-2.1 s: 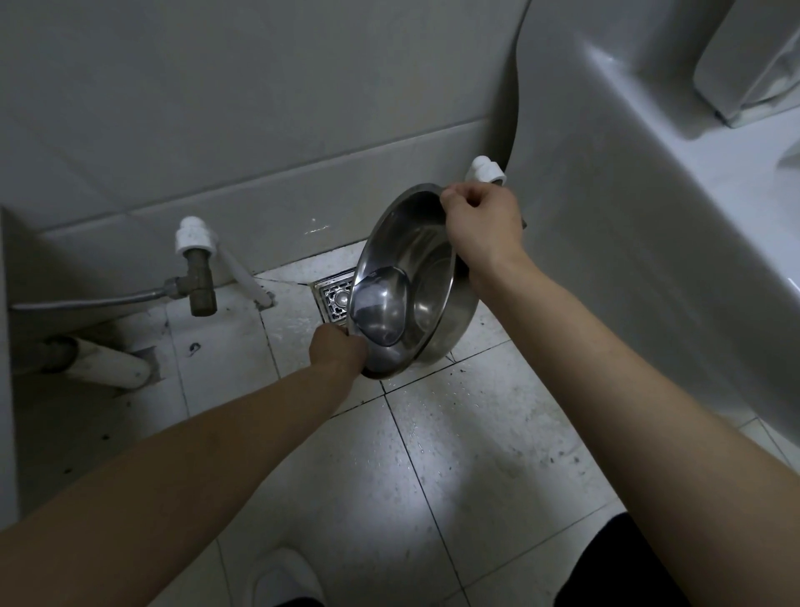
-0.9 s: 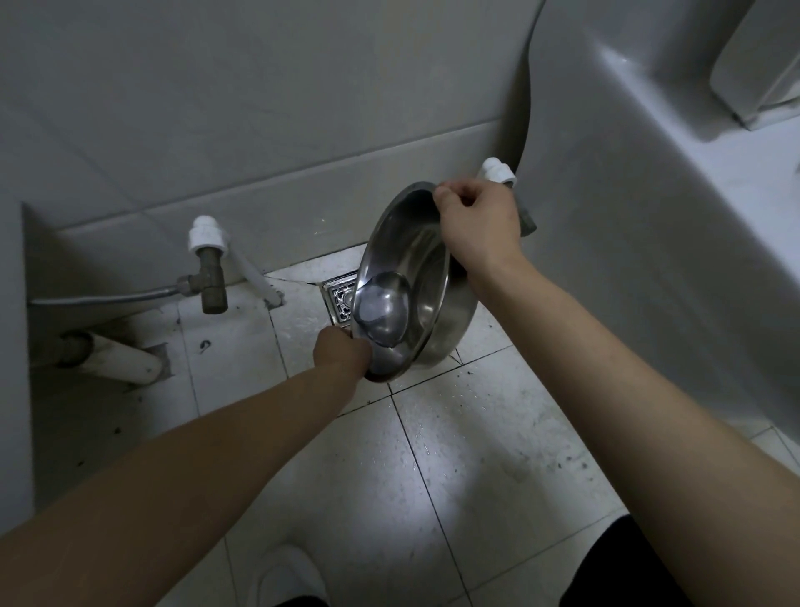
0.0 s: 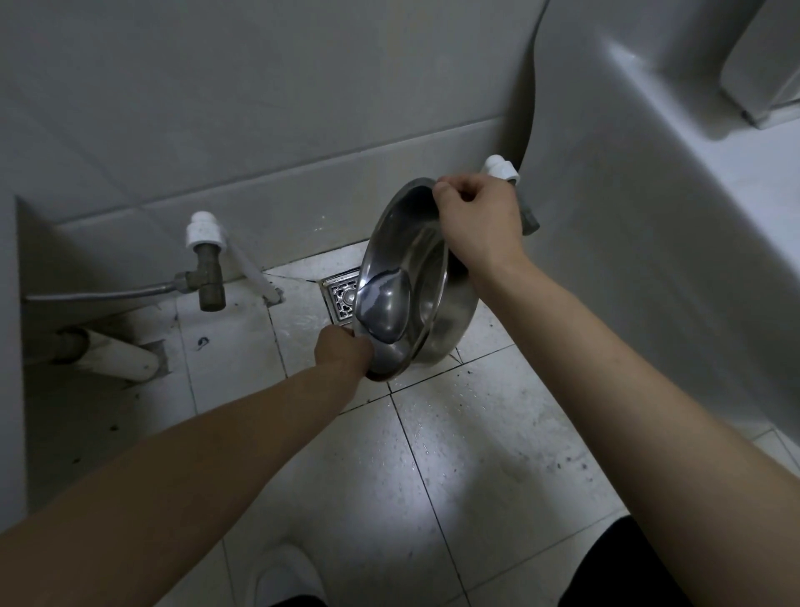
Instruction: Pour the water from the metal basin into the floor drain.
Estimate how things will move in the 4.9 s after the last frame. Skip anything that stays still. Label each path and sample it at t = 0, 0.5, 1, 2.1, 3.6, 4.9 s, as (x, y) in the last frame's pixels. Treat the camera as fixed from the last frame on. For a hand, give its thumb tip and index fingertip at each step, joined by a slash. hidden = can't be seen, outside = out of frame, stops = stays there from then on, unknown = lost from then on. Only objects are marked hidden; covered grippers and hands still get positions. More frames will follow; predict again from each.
left hand: (357, 346)/(359, 342) (359, 345)/(361, 342) (364, 350)/(368, 344) (365, 352)/(372, 350) (362, 351)/(371, 351) (367, 354)/(378, 356)
right hand: (441, 184)/(428, 200) (445, 187)/(433, 201) (450, 189)/(434, 203) (448, 188)/(442, 201) (434, 182)/(429, 195) (425, 186)/(413, 185)

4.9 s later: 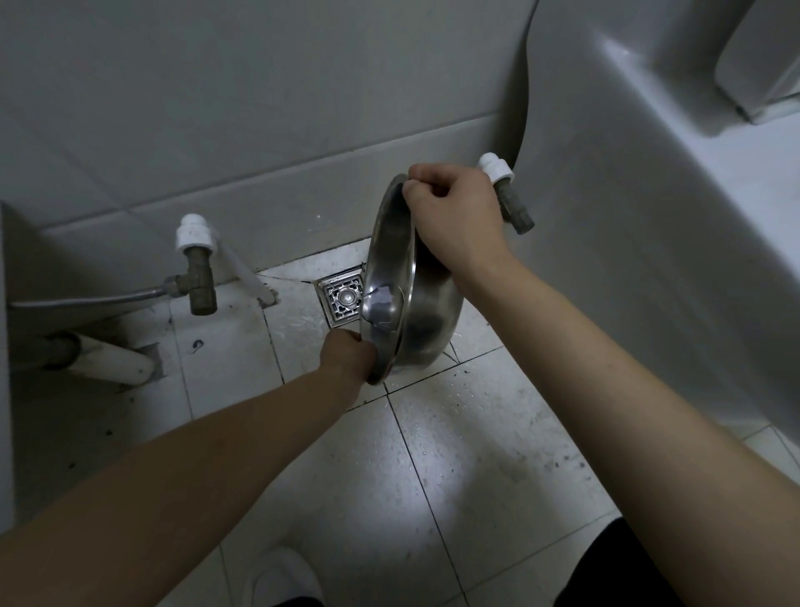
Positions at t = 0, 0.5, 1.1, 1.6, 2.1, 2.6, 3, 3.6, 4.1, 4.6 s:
round stainless steel basin: (410, 283) (409, 284) (407, 283) (406, 283) (407, 281) (407, 277) (406, 275) (406, 279) (403, 278) (397, 268)
left hand: (362, 355)/(373, 358) (368, 354)/(375, 361) (371, 353)/(376, 361) (361, 358)/(377, 360) (364, 346)/(376, 357) (330, 311)/(377, 339) (328, 310)/(378, 338) (336, 317)/(381, 344) (335, 315)/(381, 345) (304, 301)/(347, 327)
right hand: (417, 186)/(404, 185) (408, 184)/(401, 179) (401, 183)/(389, 178) (394, 181)/(385, 164) (399, 187)/(395, 184) (405, 182)/(391, 180) (403, 174)/(388, 161) (402, 172)/(375, 155) (398, 171)/(369, 155) (433, 174)/(420, 156)

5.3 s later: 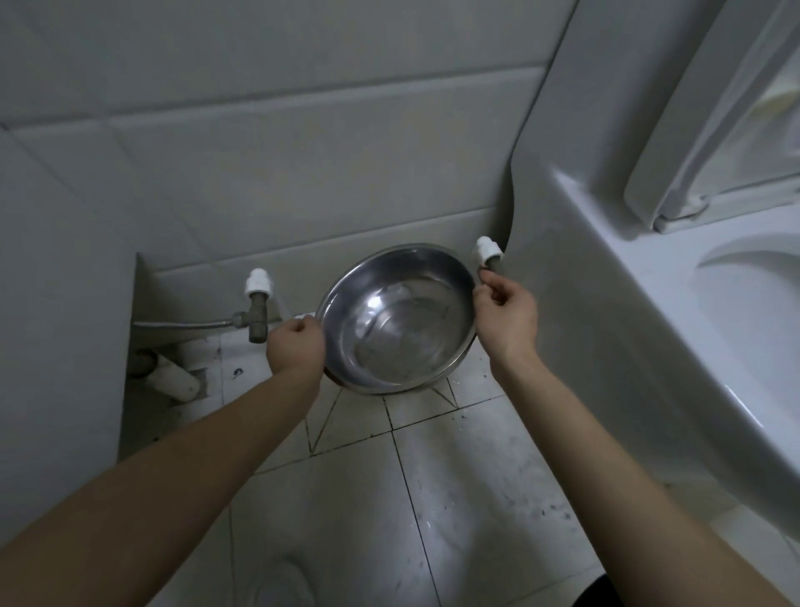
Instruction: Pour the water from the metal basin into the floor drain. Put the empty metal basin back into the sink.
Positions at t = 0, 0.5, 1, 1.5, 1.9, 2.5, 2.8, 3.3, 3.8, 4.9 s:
round stainless steel basin: (399, 319) (390, 313) (391, 291) outside hidden hidden hidden hidden hidden hidden
left hand: (307, 323)/(319, 338) (286, 294)/(298, 297) (268, 262)/(280, 265) outside unknown
right hand: (484, 286)/(483, 272) (485, 305)/(483, 288) (506, 285)/(504, 268) outside unknown

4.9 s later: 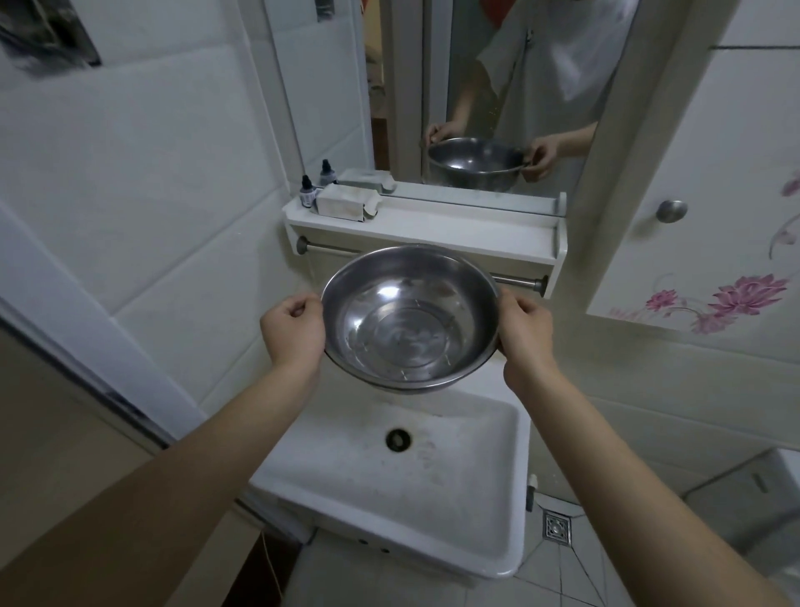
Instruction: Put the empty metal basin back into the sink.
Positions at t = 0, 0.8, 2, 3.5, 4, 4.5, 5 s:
round stainless steel basin: (410, 318) (358, 340) (354, 421) (386, 430) (392, 436) stops
left hand: (315, 301)/(326, 300) (292, 314)/(300, 315) (296, 398)/(300, 404) (334, 413)/(341, 417) (339, 423)/(344, 428) stops
right hand: (500, 298)/(493, 309) (436, 347)/(428, 354) (423, 422)/(414, 432) (443, 437)/(434, 440) (444, 444)/(435, 446) stops

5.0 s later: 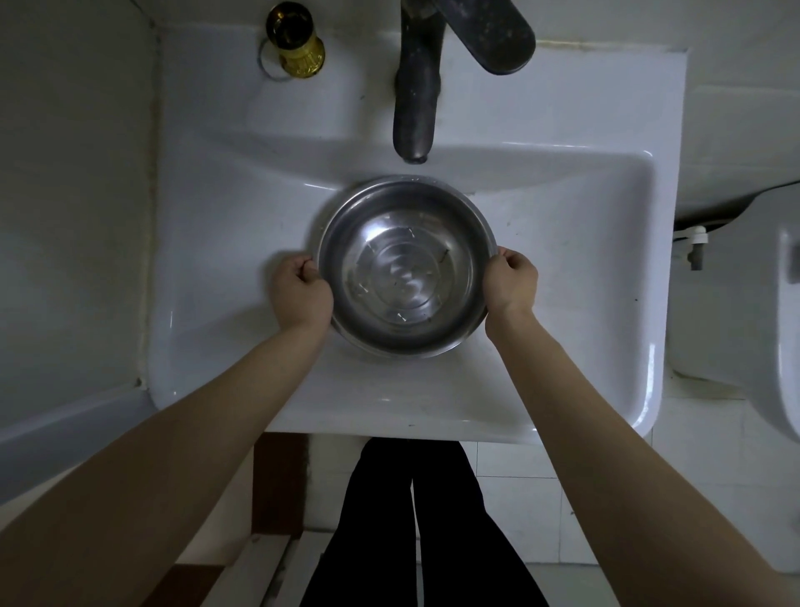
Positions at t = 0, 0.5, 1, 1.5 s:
left hand: (303, 272)/(317, 269) (302, 271)/(316, 267) (303, 271)/(316, 271) (305, 254)/(318, 269)

